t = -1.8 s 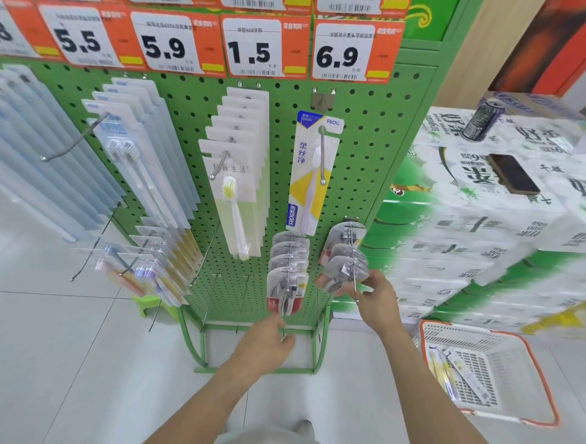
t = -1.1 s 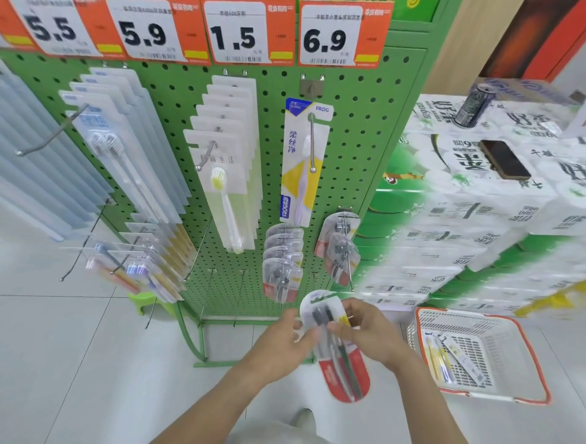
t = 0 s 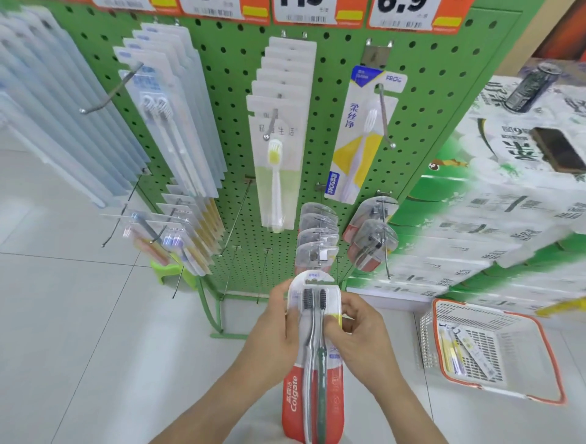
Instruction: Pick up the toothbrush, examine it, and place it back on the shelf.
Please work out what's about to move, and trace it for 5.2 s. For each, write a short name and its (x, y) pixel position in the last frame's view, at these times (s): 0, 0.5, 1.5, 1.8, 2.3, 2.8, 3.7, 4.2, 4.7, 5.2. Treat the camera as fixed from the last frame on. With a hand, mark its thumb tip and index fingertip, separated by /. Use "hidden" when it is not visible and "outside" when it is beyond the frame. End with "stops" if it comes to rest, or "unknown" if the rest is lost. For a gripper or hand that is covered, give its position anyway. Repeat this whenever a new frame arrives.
Colgate twin pack with gray and green toothbrushes: (313, 357) (308, 353) (313, 315) (315, 317) (294, 332) (306, 346) (307, 320) (335, 307) (347, 322) (378, 334)
left hand: (298, 303)/(304, 278) (299, 325)/(294, 275) (290, 343)/(291, 351) (288, 342)/(287, 318) (289, 331)/(301, 318) (302, 345)/(308, 326) (306, 316)/(301, 301) (350, 334)/(323, 259) (355, 294)/(363, 299) (381, 299)/(389, 256)
right hand: (324, 319)/(320, 298) (321, 335)/(314, 300) (315, 356)/(307, 327) (315, 358)/(309, 326) (303, 336)/(313, 307) (316, 280)/(328, 282) (300, 363)/(323, 284) (341, 325)/(349, 320) (373, 312)/(390, 292) (400, 306)/(410, 284)

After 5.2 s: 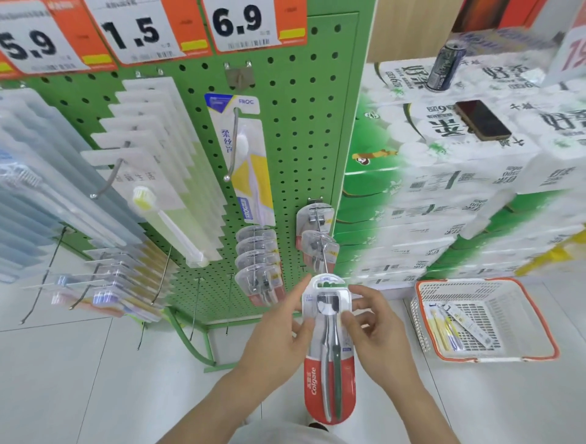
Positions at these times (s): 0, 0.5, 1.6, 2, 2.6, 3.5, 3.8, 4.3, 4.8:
Colgate twin pack with gray and green toothbrushes: (328, 348) (332, 336) (327, 279) (323, 271) (322, 277) stops
Colgate twin pack with navy and white toothbrushes: (319, 252) (319, 252) (317, 248) (374, 279) (371, 337) outside outside outside outside
left hand: (318, 313)/(315, 268) (325, 319)/(317, 271) (316, 280)/(309, 250) (315, 273)/(303, 250) (324, 295)/(321, 280) (267, 439)/(273, 400) outside outside outside/(277, 424)
right hand: (344, 313)/(346, 291) (347, 308)/(349, 288) (327, 252)/(333, 258) (373, 265)/(376, 273) (380, 305)/(379, 296) (315, 422)/(306, 412) outside outside outside

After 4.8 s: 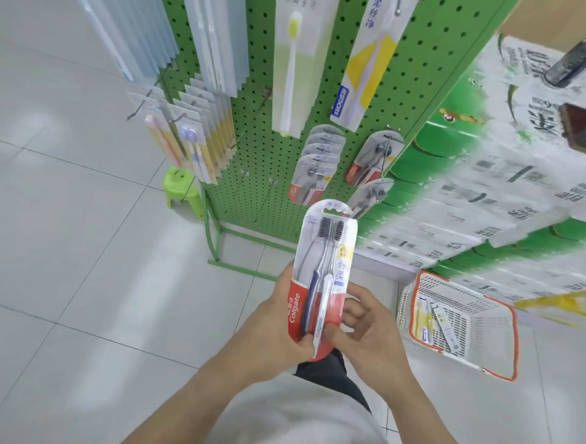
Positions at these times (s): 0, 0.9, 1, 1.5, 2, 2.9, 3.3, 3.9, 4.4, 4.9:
Colgate twin pack with navy and white toothbrushes: (321, 279) (503, 230) (505, 229) (524, 166) (451, 200) (399, 202) (395, 191) (383, 173) (443, 166) (457, 164)
left hand: (326, 336)/(313, 256) (424, 241)/(422, 229) (423, 238)/(416, 221) (452, 229)/(431, 185) (387, 231)/(388, 212) (356, 222)/(349, 208) (353, 214)/(335, 198) (345, 169)/(322, 169) (374, 188)/(377, 185) (392, 184)/(387, 168)
right hand: (324, 327)/(328, 286) (439, 235)/(425, 229) (440, 233)/(424, 229) (438, 203)/(434, 192) (406, 178)/(421, 155) (368, 266)/(372, 227) (379, 245)/(372, 233) (365, 247)/(360, 226) (405, 203)/(413, 174) (432, 190)/(430, 184)

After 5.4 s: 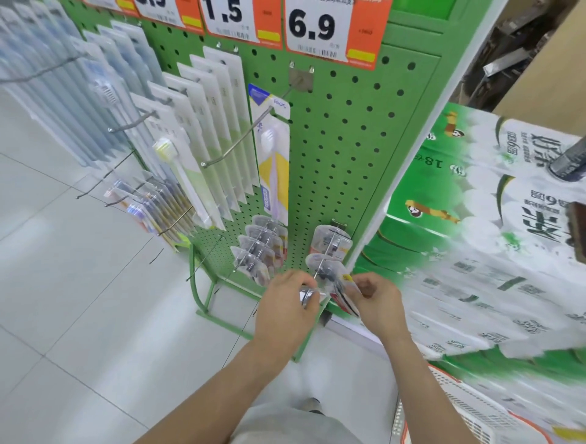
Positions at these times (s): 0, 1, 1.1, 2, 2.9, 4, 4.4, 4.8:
Colgate twin pack with gray and green toothbrushes: (309, 296) (312, 291) (313, 290) (317, 282) hidden hidden (312, 288) (312, 288)
Colgate twin pack with navy and white toothbrushes: (335, 282) (321, 269) stops
Colgate twin pack with navy and pink toothbrushes: (331, 244) (331, 244) (331, 244) (328, 248) (347, 315) (287, 364) (282, 327) (288, 301)
left hand: (315, 292)/(316, 286) (315, 285)/(317, 281) (316, 283)/(317, 280) (321, 275)/(317, 268) (323, 259)/(328, 243) (280, 340)/(283, 314) (267, 309)/(270, 294) (269, 315)/(280, 315)
right hand: (347, 286)/(346, 285) (343, 281)/(341, 268) (347, 263)/(353, 255) (336, 246)/(337, 246) (380, 283)/(378, 269) (307, 320)/(303, 283) (295, 321)/(296, 314) (294, 327)/(299, 299)

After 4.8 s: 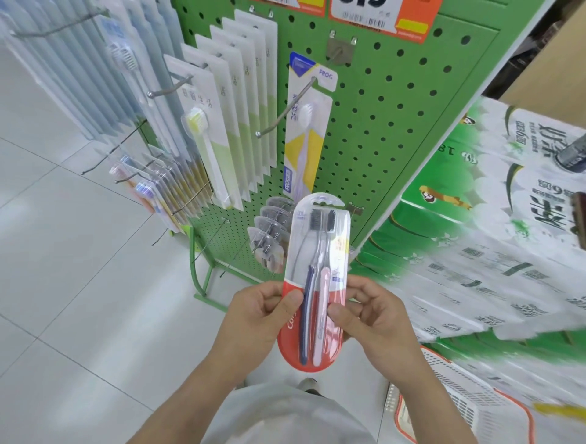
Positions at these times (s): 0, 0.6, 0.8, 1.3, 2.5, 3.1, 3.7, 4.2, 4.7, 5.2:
Colgate twin pack with navy and pink toothbrushes: (315, 282) (313, 278) (314, 298) (320, 306) (302, 304) (397, 260) (354, 244) (349, 240) (339, 236) (343, 235)
left hand: (298, 295)/(305, 295) (312, 300)/(316, 279) (301, 298)/(318, 295) (305, 305)/(320, 307) (313, 291)/(319, 304) (344, 276)/(341, 242) (336, 263)/(335, 230) (340, 257)/(339, 228) (339, 262)/(339, 230) (331, 271)/(335, 240)
right hand: (329, 306)/(328, 280) (323, 300)/(315, 292) (328, 290)/(346, 268) (316, 251)/(340, 243) (325, 310)/(330, 292) (415, 265)/(406, 251) (368, 246)/(362, 241) (354, 253)/(359, 255) (352, 254)/(347, 249) (356, 258)/(353, 254)

